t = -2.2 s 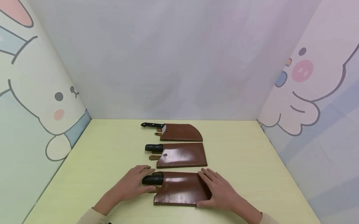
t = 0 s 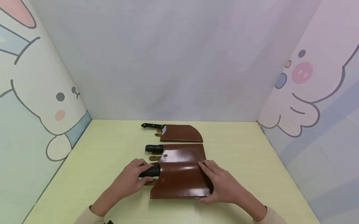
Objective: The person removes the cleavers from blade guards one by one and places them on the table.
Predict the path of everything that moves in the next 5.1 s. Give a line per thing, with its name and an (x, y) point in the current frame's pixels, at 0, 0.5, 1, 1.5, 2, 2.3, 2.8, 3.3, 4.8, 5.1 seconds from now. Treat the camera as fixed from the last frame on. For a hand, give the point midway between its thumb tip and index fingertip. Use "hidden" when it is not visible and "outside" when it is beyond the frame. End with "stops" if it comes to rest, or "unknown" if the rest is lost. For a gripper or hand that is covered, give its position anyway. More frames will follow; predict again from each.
black cleaver with rounded handle: (153, 171) (152, 171) (153, 169) (156, 170) (157, 171) (158, 171) (157, 174) (157, 175) (151, 178) (148, 178)
large brown leather blade guard: (182, 180) (182, 180) (183, 179) (185, 178) (187, 178) (188, 178) (191, 178) (194, 179) (202, 182) (207, 181)
left hand: (151, 177) (150, 175) (148, 173) (146, 173) (144, 172) (144, 172) (141, 172) (140, 172) (129, 174) (124, 174)
right hand: (199, 183) (200, 183) (202, 182) (204, 181) (206, 181) (207, 181) (209, 181) (212, 183) (220, 186) (224, 186)

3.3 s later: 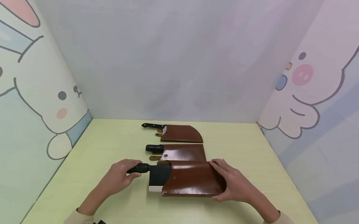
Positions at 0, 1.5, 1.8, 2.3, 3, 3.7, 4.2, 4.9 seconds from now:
black cleaver with rounded handle: (157, 175) (151, 178) (149, 178) (145, 181) (140, 186) stops
large brown leather blade guard: (194, 179) (202, 182) (208, 181) (214, 183) (216, 188) stops
left hand: (140, 172) (129, 173) (124, 173) (119, 177) (116, 182) (117, 183) (117, 183) (124, 164)
right hand: (212, 183) (219, 187) (224, 186) (231, 187) (234, 193) (232, 195) (231, 196) (225, 171)

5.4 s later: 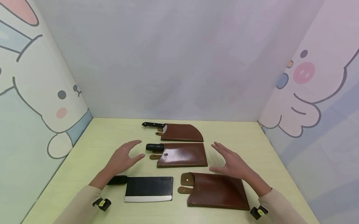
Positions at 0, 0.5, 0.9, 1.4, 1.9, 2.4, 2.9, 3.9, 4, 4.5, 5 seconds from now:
left hand: (141, 150) (157, 147) (158, 149) (158, 150) (157, 150) (158, 150) (158, 149) (154, 143) stops
right hand: (212, 159) (201, 155) (197, 156) unknown

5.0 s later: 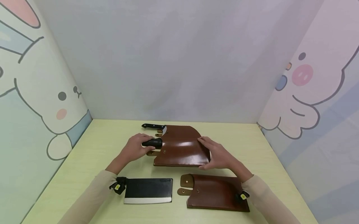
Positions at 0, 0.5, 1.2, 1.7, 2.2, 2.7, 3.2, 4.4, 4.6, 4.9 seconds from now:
dark steel cleaver with black handle: (156, 143) (156, 144) (156, 145) (159, 146) (159, 150) (158, 152) (158, 152) (153, 152) (153, 152) (150, 152)
rectangular brown leather blade guard: (181, 152) (182, 153) (182, 154) (184, 154) (188, 155) (191, 155) (192, 155) (199, 155) (201, 155) (206, 155)
left hand: (153, 146) (153, 147) (152, 148) (148, 147) (145, 147) (142, 147) (141, 147) (131, 147) (129, 147) (124, 147)
right hand: (199, 154) (200, 155) (200, 155) (202, 155) (206, 157) (208, 157) (209, 157) (216, 157) (219, 158) (225, 158)

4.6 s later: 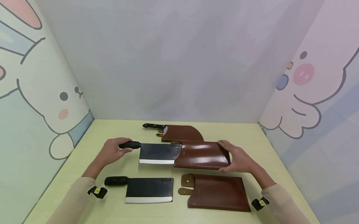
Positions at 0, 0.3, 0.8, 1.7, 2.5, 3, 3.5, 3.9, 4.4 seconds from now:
dark steel cleaver with black handle: (153, 152) (151, 152) (148, 154) (147, 159) stops
rectangular brown leather blade guard: (202, 155) (206, 155) (210, 155) (211, 158) stops
left hand: (129, 147) (125, 147) (123, 150) (124, 153) (125, 154) (124, 150) (133, 139) (143, 131) (147, 126)
right hand: (219, 157) (225, 158) (229, 158) (228, 159) (227, 163) (229, 157) (219, 143) (206, 137) (197, 135)

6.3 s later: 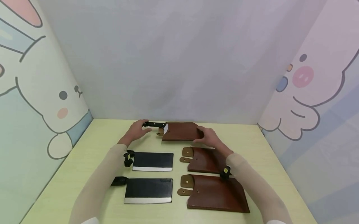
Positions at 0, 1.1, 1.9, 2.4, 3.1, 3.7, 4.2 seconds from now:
curved brown leather blade guard: (183, 132) (184, 134) (185, 135) (186, 134) (189, 132) stops
left hand: (148, 125) (150, 127) (149, 128) (149, 127) (143, 126) (139, 126) (136, 126)
right hand: (196, 135) (199, 138) (199, 138) (201, 138) (204, 137) (206, 137) (207, 137)

